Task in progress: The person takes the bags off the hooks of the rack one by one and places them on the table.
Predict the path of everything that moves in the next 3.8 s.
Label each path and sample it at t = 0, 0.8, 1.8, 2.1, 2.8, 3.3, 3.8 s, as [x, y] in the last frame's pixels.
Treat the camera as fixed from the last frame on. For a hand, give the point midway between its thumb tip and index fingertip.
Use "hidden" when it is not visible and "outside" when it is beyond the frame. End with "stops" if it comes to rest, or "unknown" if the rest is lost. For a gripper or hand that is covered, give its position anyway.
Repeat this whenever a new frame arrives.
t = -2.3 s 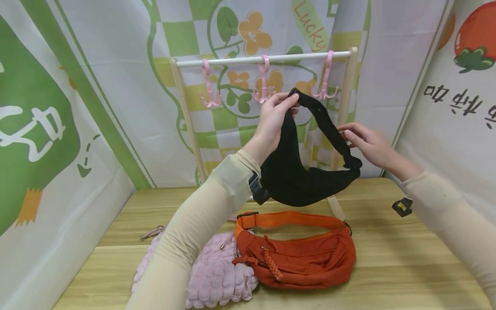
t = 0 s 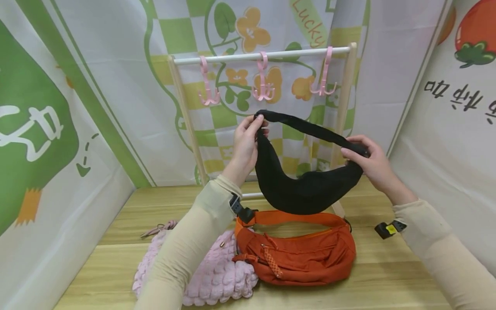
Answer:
black crescent waist bag: [302, 193] [305, 195] [305, 197] [306, 199] [309, 201] [312, 203] [312, 203]
left hand: [256, 119] [251, 127] [247, 135] [248, 139] [250, 146] [253, 151] [246, 151]
right hand: [335, 147] [339, 147] [346, 148] [348, 149] [356, 152] [363, 155] [365, 157]

